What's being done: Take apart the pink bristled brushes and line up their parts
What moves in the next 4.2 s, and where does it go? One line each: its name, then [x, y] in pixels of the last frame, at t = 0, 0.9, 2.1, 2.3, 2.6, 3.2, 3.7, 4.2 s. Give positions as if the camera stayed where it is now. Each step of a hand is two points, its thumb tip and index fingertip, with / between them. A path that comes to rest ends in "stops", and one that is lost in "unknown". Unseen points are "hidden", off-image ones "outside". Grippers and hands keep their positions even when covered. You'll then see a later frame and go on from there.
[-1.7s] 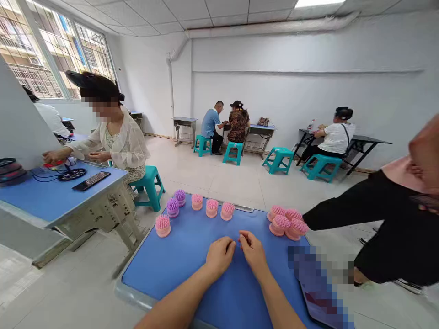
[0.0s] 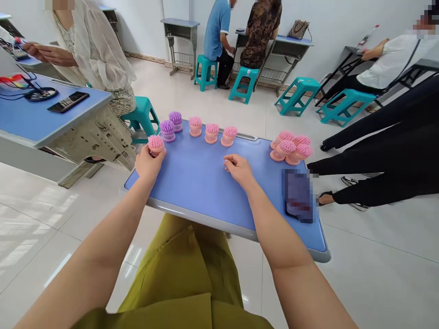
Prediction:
pink bristled brush head: [156, 144] [155, 144] [218, 155] [219, 157] [218, 156] [221, 155] [219, 154] [224, 150]
clear plastic brush body: hidden hidden [210, 158] [211, 159] [209, 159] [211, 158] [209, 157] [205, 150]
left hand: [165, 151]/[153, 147] [162, 152]/[153, 144] [206, 163]/[214, 153] [208, 164]/[213, 153] [207, 151]/[209, 161] [210, 157]/[210, 157] [208, 152]/[208, 159] [202, 143]/[202, 155]
right hand: [226, 161]/[222, 160] [222, 160]/[220, 159] [219, 152]/[219, 147] [215, 153]/[213, 154] [211, 166]/[212, 154] [213, 163]/[217, 148] [211, 166]/[216, 148] [217, 160]/[221, 149]

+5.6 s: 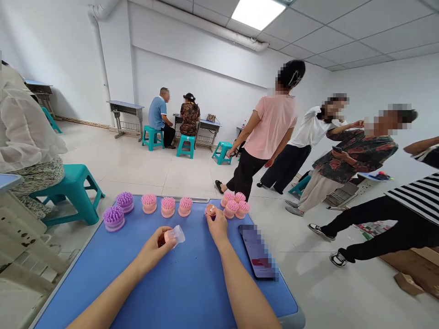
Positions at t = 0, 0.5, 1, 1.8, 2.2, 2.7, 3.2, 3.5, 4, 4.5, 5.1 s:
clear plastic brush body: [178, 235] [179, 235] [179, 236] [179, 239] [178, 236] [182, 240] [204, 213] stops
peach brush cap: [169, 238] [170, 237] [170, 238] [171, 241] [170, 237] [171, 238] [171, 238] [171, 239] [173, 240] [171, 237] [187, 216]
left hand: [177, 237]/[175, 232] [177, 237]/[175, 233] [178, 241]/[175, 232] [174, 232]/[178, 237] [176, 242]/[174, 229] [176, 240]/[174, 230] [178, 240]/[172, 231] [179, 243]/[173, 233] [181, 246]/[174, 233] [178, 243]/[171, 230] [173, 237]/[169, 222]
right hand: [209, 214]/[210, 214] [211, 214]/[213, 205] [194, 221]/[189, 218] [179, 250]/[175, 234] [178, 247]/[177, 229] [176, 250]/[173, 234] [200, 216]/[204, 206] [200, 216]/[204, 207] [200, 218]/[202, 207] [174, 250]/[170, 236] [192, 223]/[186, 221]

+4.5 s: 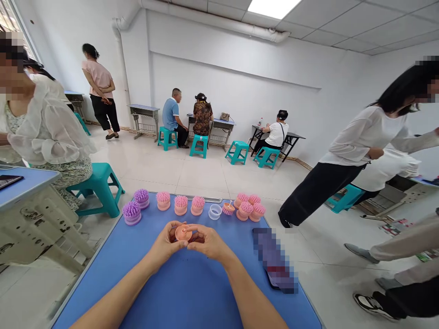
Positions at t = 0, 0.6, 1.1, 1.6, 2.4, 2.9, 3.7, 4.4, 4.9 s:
peach brush cap: [183, 234] [199, 214] [218, 204] [198, 209] stops
pink bristled brush head: [198, 204] [198, 204] [197, 207] [169, 224] [171, 230] [192, 233] [194, 232] [195, 235] [194, 236]
left hand: [190, 241]/[183, 227] [185, 234]/[181, 219] [200, 208]/[205, 205] [170, 228]/[172, 217] [174, 236]/[175, 217] [183, 250]/[184, 223] [182, 232]/[182, 224] [185, 243]/[185, 229] [182, 231]/[180, 232]
right hand: [186, 247]/[182, 233] [204, 222]/[198, 220] [221, 211]/[216, 207] [200, 216]/[197, 217] [181, 232]/[182, 220] [194, 224]/[190, 227] [198, 221]/[192, 223] [193, 228]/[191, 230] [185, 249]/[186, 223]

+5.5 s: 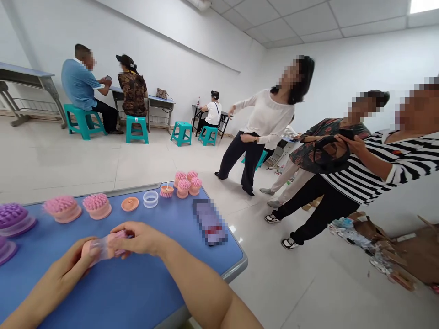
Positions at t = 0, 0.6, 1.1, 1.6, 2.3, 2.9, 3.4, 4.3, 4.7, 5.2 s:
pink bristled brush head: [119, 242] [117, 241] [118, 245] [121, 249] [168, 209] [160, 212] stops
clear plastic brush body: [102, 249] [97, 251] [96, 254] [96, 256] [93, 246] [102, 251] [114, 254] stops
peach brush cap: [90, 251] [87, 253] [88, 256] [86, 258] [83, 255] [90, 258] [105, 261] [101, 257] stops
left hand: [98, 247]/[101, 242] [95, 248]/[101, 246] [99, 250]/[103, 250] [96, 250]/[99, 256] [95, 248]/[95, 242] [105, 259]/[104, 247] [113, 270]/[114, 242] [103, 255]/[113, 242] [106, 258]/[112, 241] [108, 261]/[112, 241]
right hand: [104, 247]/[104, 234] [100, 258]/[105, 232] [101, 264]/[103, 238] [106, 277]/[99, 241] [164, 211]/[169, 212] [159, 206]/[164, 211] [109, 256]/[111, 246] [106, 267]/[108, 242] [113, 266]/[109, 244] [112, 268]/[110, 243]

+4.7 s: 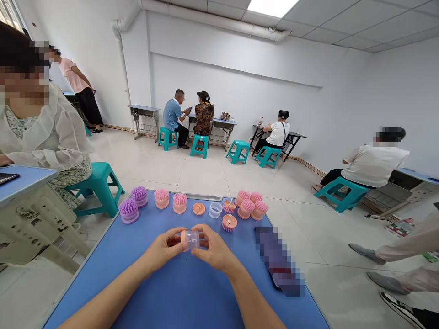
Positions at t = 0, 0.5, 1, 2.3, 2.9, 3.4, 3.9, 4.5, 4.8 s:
clear plastic brush body: [193, 239] [193, 241] [195, 243] [213, 224] stops
peach brush cap: [184, 240] [184, 241] [186, 243] [180, 239] [178, 235] [184, 235] [198, 224] stops
left hand: [188, 242]/[189, 231] [189, 246]/[189, 231] [190, 246]/[190, 233] [188, 244]/[179, 236] [186, 240]/[179, 229] [187, 244]/[181, 230] [182, 233]/[172, 242] [176, 231]/[161, 238] [172, 226]/[158, 233]
right hand: [192, 252]/[190, 233] [191, 253]/[189, 232] [197, 252]/[189, 237] [211, 230]/[215, 214] [185, 252]/[181, 234] [190, 240]/[184, 242] [201, 231]/[198, 232] [193, 239]/[190, 245] [214, 229]/[219, 250]

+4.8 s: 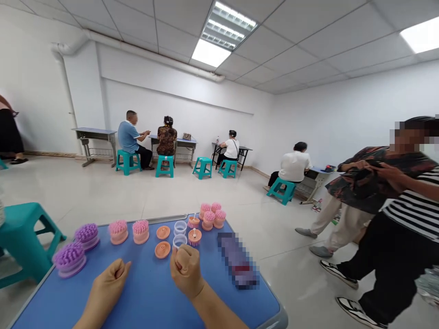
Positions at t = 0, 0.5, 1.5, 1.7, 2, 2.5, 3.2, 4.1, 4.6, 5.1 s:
pink bristled brush head: [219, 217] [219, 217] [181, 240] [161, 253] [163, 264] [161, 271] [159, 267] [168, 274] [201, 242] [200, 252]
clear brush body with peach cap: hidden hidden [169, 249] [147, 264] [148, 272] [146, 275] [144, 272] [150, 278] [146, 273] [147, 272]
left hand: [131, 262]/[113, 276] [137, 264]/[120, 276] [151, 281]/[145, 255] [147, 280]/[145, 256] [144, 282]/[151, 260] [145, 268]/[148, 275] [144, 265]/[146, 273] [148, 267]/[147, 283] [145, 262]/[145, 281] [146, 263]/[144, 279]
right hand: [175, 250]/[181, 270] [221, 214]/[225, 203] [180, 242]/[187, 226] [159, 255]/[163, 243] [156, 272]/[157, 255] [151, 296]/[154, 255] [157, 277]/[157, 260] [161, 296]/[154, 262] [196, 249]/[200, 244] [200, 257]/[206, 251]

